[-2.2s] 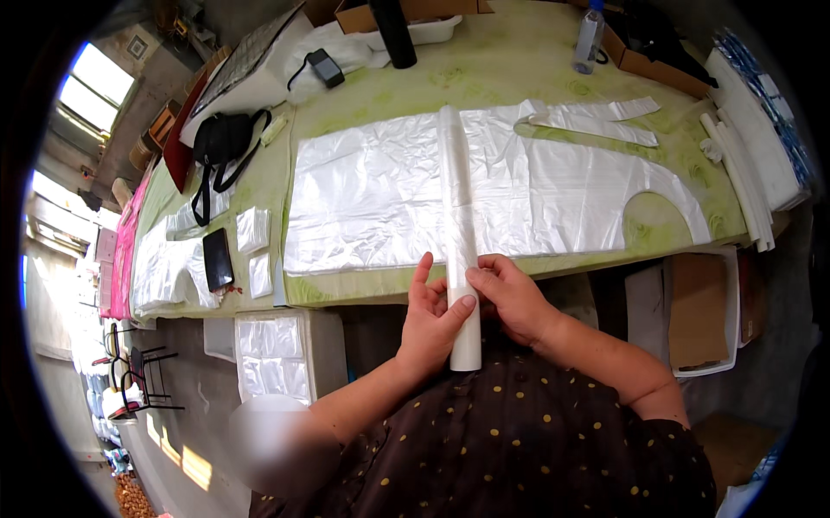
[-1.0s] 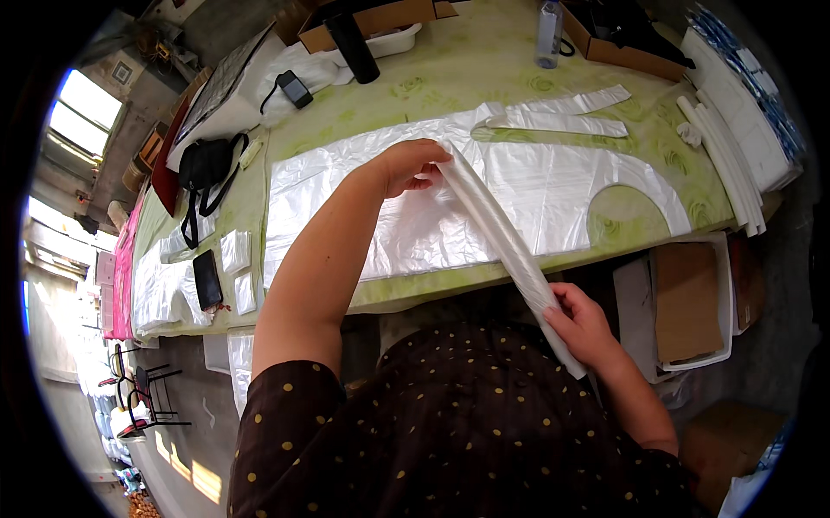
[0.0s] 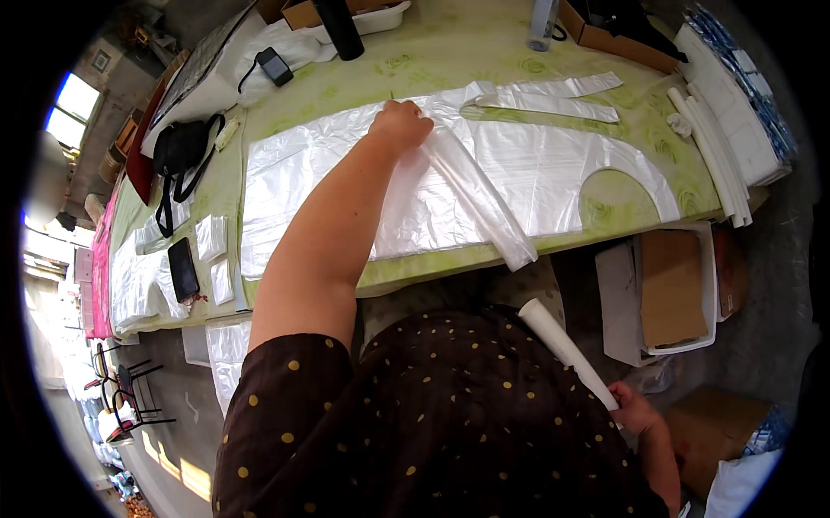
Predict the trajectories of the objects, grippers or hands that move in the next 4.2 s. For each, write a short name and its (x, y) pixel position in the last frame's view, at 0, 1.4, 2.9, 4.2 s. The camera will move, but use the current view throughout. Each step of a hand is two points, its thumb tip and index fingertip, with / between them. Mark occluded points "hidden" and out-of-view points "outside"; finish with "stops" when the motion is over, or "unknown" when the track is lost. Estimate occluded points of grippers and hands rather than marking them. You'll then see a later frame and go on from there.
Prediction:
long white tube: (569, 354) (541, 137) stops
translucent white plastic apron: (473, 192) (471, 236) (478, 266) (489, 264)
left hand: (420, 122)/(409, 111) (464, 254)/(463, 191) (465, 271)/(492, 226) (502, 261)/(511, 253)
right hand: (602, 420)/(601, 395) (493, 244)/(484, 227) (498, 234)/(491, 212) (507, 307)/(519, 282)

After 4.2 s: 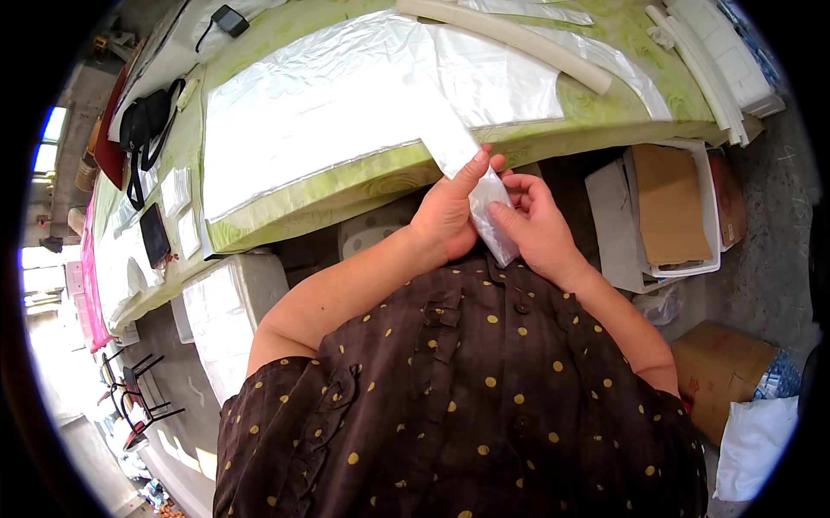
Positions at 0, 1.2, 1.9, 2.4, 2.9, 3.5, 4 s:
translucent white plastic apron: (464, 162) (409, 178) (405, 166) (410, 169) (411, 161) (420, 129) (417, 131)
left hand: (477, 153)/(489, 151) (401, 159)/(429, 147) (364, 144)/(393, 122) (297, 144)/(327, 114) (319, 148)/(340, 110) (378, 90)/(382, 62) (370, 67)/(333, 41)
right hand: (490, 207)/(501, 184) (486, 245)/(491, 193) (493, 209)/(483, 189) (509, 201)/(495, 192) (519, 191)/(501, 186) (482, 186)/(480, 175) (463, 186)/(455, 192)

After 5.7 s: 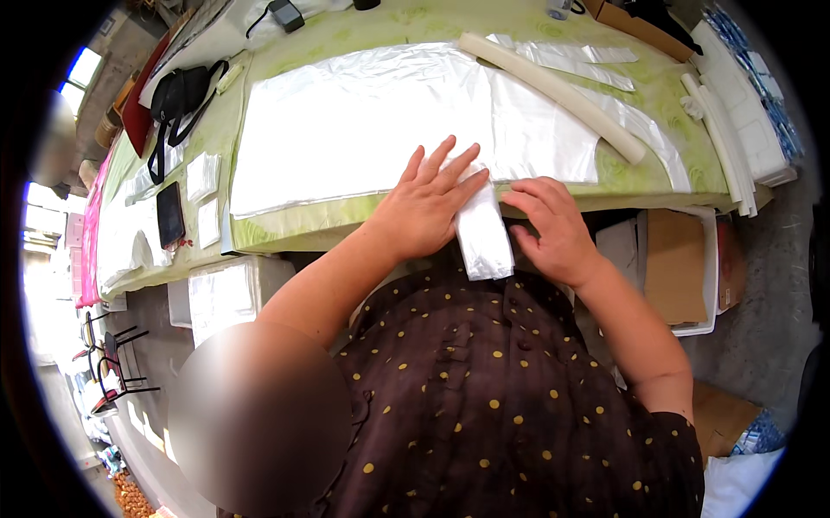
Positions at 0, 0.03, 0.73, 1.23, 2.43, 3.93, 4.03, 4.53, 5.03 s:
translucent white plastic apron: (480, 220) (480, 219) (475, 223) (469, 135) (464, 140) (472, 141) (472, 140) (466, 141) (462, 142)
left hand: (452, 208)/(484, 166) (452, 207)/(481, 163) (457, 204)/(458, 148) (450, 179)/(428, 128) (458, 158)/(417, 114) (459, 129)/(450, 106) (457, 126)/(450, 107) (459, 136)/(427, 97) (440, 133)/(425, 80)
right hand: (521, 223)/(511, 197) (517, 220)/(506, 196) (495, 202)/(474, 185) (479, 156)/(484, 152) (483, 172)/(490, 130) (482, 179)/(483, 144) stops

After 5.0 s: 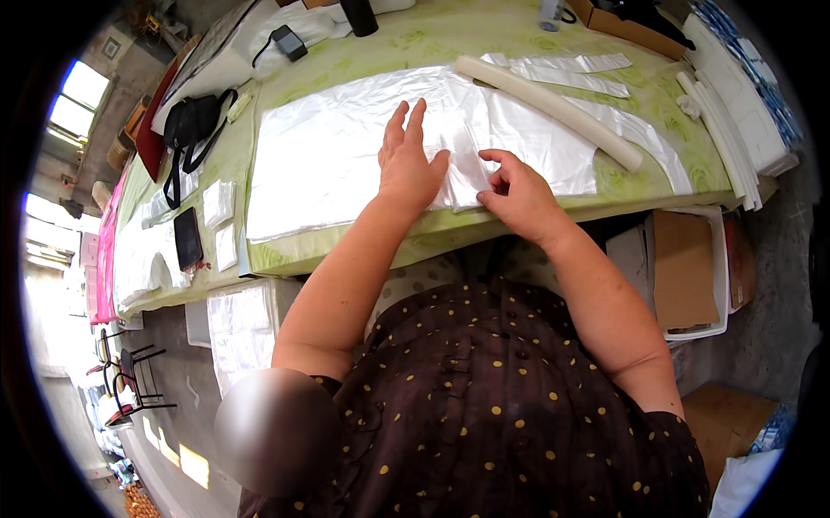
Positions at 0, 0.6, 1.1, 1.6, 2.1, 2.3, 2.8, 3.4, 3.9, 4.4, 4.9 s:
translucent white plastic apron: (462, 163) (473, 213) (474, 198) (468, 168) (472, 161) (477, 164) (471, 158) (469, 267) (436, 263) (228, 242) (227, 244)
left hand: (441, 156)/(422, 106) (450, 238)/(473, 191) (449, 206)/(460, 190) (452, 182)/(442, 185) (468, 180)/(463, 146) (482, 192)/(480, 148) (483, 253)/(484, 222) (463, 247)/(473, 238) (431, 259)/(427, 247) (216, 237)/(221, 229) (238, 241)/(217, 238)
right hand: (482, 197)/(483, 160) (490, 232)/(483, 198) (512, 208)/(489, 189) (492, 180)/(498, 180) (492, 170)/(500, 172) (493, 170)/(494, 152) (491, 173)/(486, 139) (485, 248)/(485, 227) (477, 251)/(476, 230) (462, 261)/(457, 248) (524, 219)/(523, 207)

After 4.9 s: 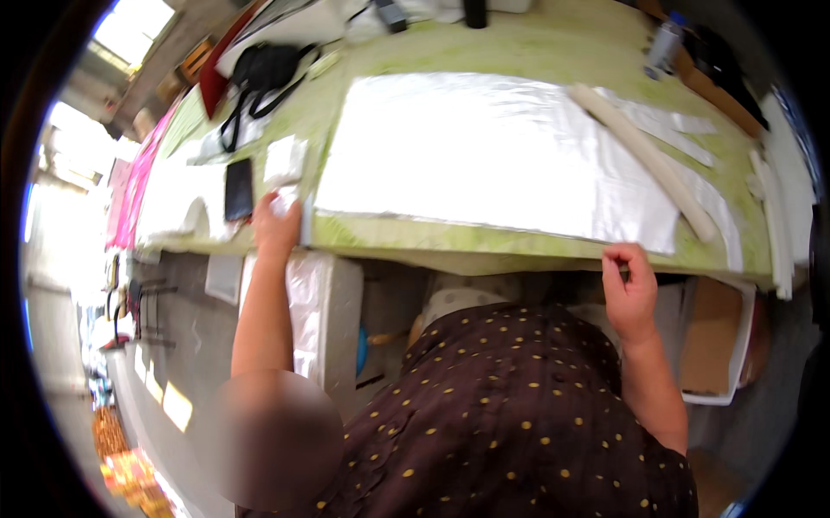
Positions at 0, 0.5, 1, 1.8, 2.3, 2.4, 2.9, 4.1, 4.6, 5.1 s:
long white tube: (650, 157) (647, 158) (592, 193) stops
left hand: (296, 202)/(272, 194) (371, 191)/(357, 160) (596, 226)/(605, 193) (501, 182)/(483, 140) (511, 184)/(487, 141) (510, 185)/(486, 142) unknown
right hand: (608, 262)/(610, 251) (683, 235)/(684, 199) (583, 275)/(601, 238) (655, 248)/(661, 232) (658, 236)/(663, 224) (659, 236)/(663, 224) (662, 233)/(665, 222) (649, 243)/(661, 224) (661, 241)/(673, 223) (647, 166)/(653, 147)

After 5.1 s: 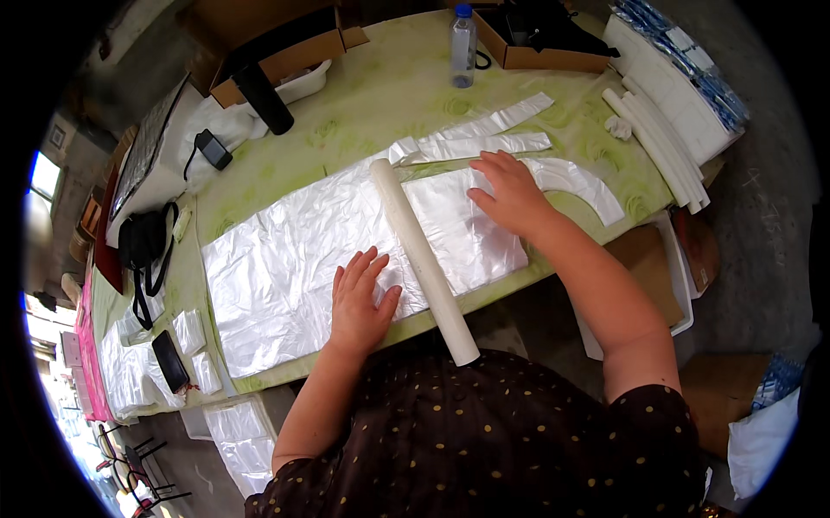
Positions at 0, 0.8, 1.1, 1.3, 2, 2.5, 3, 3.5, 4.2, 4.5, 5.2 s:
translucent white plastic apron: (392, 241) (392, 241) (397, 241) (396, 244) (397, 247) (395, 244) (361, 251) (329, 264) stops
left hand: (398, 293)/(387, 262) (392, 293)/(384, 268) (436, 266)/(436, 236) (499, 260)/(494, 236) (486, 239)/(478, 234) (494, 170)/(491, 169) (280, 261)/(267, 249) (374, 269)/(364, 238) (380, 277)/(375, 246) stops
right hand: (476, 192)/(478, 168) (509, 254)/(508, 232) (545, 228)/(542, 218) (552, 220)/(550, 211) (515, 210)/(518, 185) (519, 207)/(516, 171) (563, 181)/(566, 166) (547, 217)/(540, 203) (556, 270)/(549, 261) (550, 273)/(542, 257) (550, 282)/(546, 269)

